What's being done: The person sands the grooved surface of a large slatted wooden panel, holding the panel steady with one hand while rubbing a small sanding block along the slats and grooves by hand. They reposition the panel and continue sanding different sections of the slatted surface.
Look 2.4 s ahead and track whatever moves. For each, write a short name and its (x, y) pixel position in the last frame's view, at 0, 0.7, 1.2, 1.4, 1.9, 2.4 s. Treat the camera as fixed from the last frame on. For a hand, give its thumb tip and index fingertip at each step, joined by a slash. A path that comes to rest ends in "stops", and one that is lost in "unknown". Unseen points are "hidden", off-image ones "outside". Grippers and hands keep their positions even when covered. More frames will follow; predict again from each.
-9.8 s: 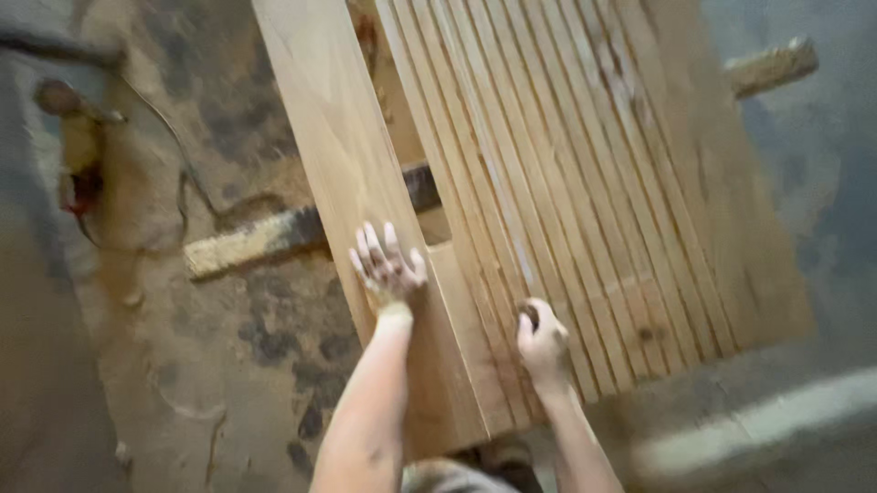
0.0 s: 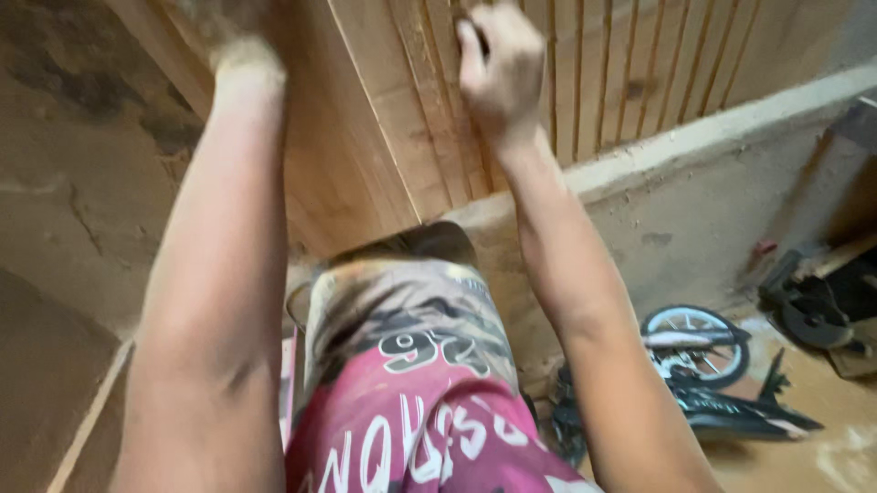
small brown sanding block: (477, 36) (486, 58) (480, 30) (473, 70) (486, 136) (468, 61)
right hand: (472, 40)/(477, 48) (472, 46)/(473, 47) (467, 34)/(472, 33) (472, 47)/(472, 50) (484, 120)/(483, 118) (470, 58)/(470, 57)

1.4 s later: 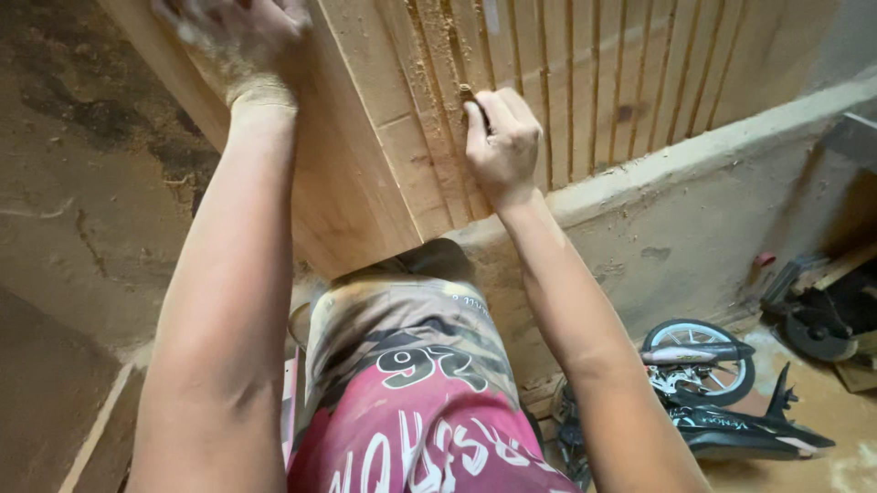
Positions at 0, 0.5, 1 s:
small brown sanding block: (473, 101) (486, 161) (468, 93)
right hand: (471, 81)/(472, 83) (483, 146)/(483, 144) (470, 90)/(469, 89)

